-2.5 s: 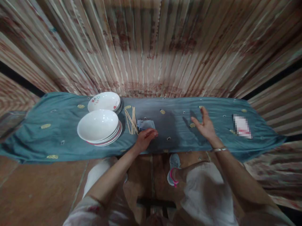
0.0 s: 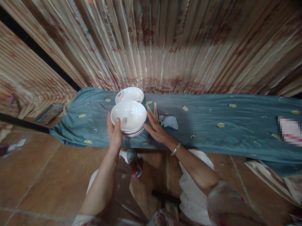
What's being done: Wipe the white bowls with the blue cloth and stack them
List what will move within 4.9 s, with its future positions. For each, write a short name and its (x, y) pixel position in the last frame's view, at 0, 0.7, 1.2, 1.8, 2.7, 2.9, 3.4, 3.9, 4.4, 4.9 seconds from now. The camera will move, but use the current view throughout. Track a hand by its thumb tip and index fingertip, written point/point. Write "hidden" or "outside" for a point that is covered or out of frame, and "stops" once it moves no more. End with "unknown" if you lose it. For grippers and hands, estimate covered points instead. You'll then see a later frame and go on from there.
white bowl: (129, 116) (154, 109) (164, 111) (171, 114) (179, 120) (179, 122) (178, 122) (179, 121) (181, 119) (182, 120)
blue cloth: (169, 122) (169, 122) (182, 115) (199, 106) (178, 119) (177, 116) (179, 116) (176, 122) (174, 127) (174, 116)
right hand: (144, 125)/(143, 109) (172, 118)/(168, 105) (166, 127)/(162, 124) (198, 108)/(194, 108) (181, 114)/(177, 117) (179, 119)/(177, 113) (181, 121)/(175, 118) (178, 127)/(173, 124) (174, 128)/(170, 126) (173, 121)/(170, 113)

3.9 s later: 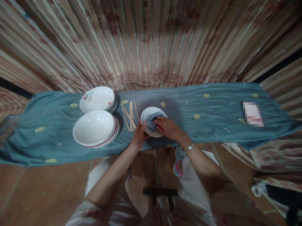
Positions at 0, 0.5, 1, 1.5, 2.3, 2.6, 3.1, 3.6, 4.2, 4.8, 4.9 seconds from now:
blue cloth: (153, 122) (151, 128) (148, 116) (154, 113) (158, 120) (155, 128) (153, 129) (151, 118) (152, 116) (155, 119) (156, 121)
right hand: (156, 126)/(151, 124) (150, 129)/(146, 128) (149, 121)/(145, 113) (154, 116)/(150, 110) (161, 125)/(157, 125) (158, 130)/(156, 131) (152, 129)/(150, 129) (150, 122)/(147, 118) (154, 120)/(150, 117) (159, 125)/(153, 122) (159, 126)/(153, 123)

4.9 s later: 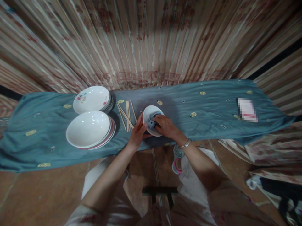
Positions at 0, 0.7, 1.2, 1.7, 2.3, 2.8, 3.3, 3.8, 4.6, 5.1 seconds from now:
blue cloth: (153, 121) (150, 126) (148, 121) (149, 114) (154, 112) (157, 114) (159, 119) (159, 131) (150, 133) (148, 128)
right hand: (156, 126)/(151, 122) (153, 130)/(148, 129) (149, 125)/(145, 121) (150, 117)/(148, 109) (158, 112)/(154, 105) (162, 115)/(156, 111) (165, 122)/(160, 120) (159, 133)/(157, 132) (148, 132)/(152, 132) (146, 124)/(151, 127)

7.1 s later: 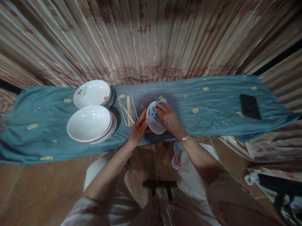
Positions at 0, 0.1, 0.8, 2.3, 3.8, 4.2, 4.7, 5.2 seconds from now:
blue cloth: (156, 109) (157, 110) (160, 120) (152, 122) (153, 117) (153, 121) (152, 115) (152, 114)
right hand: (158, 113)/(152, 110) (158, 113)/(153, 111) (163, 122)/(159, 122) (149, 119)/(150, 118) (158, 119)/(154, 116) (156, 125)/(151, 122) (151, 121)/(147, 116) (155, 117)/(150, 112)

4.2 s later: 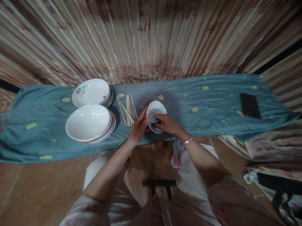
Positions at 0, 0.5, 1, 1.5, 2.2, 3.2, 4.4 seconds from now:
blue cloth: (153, 120) (151, 114) (151, 113) (153, 116) (153, 121) (158, 105) (165, 120)
right hand: (155, 124)/(151, 122) (151, 120)/(147, 115) (154, 116)/(150, 111) (157, 119)/(153, 116) (152, 124)/(151, 124) (159, 105)/(158, 100) (169, 119)/(164, 119)

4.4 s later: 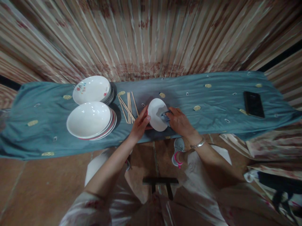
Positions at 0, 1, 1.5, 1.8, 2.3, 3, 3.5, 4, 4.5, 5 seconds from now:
blue cloth: (166, 118) (155, 127) (151, 115) (153, 111) (154, 109) (158, 113) (157, 119) (155, 119) (153, 111) (156, 109)
left hand: (152, 114)/(148, 105) (150, 115)/(147, 106) (147, 114)/(148, 106) (155, 119)/(148, 105) stops
right hand: (171, 117)/(165, 117) (153, 126)/(156, 126) (149, 111)/(157, 116) (150, 108)/(157, 113) (154, 107)/(155, 107) (163, 114)/(159, 115) (161, 123)/(155, 113) (158, 123)/(148, 113) (156, 118)/(149, 106) (161, 114)/(157, 103)

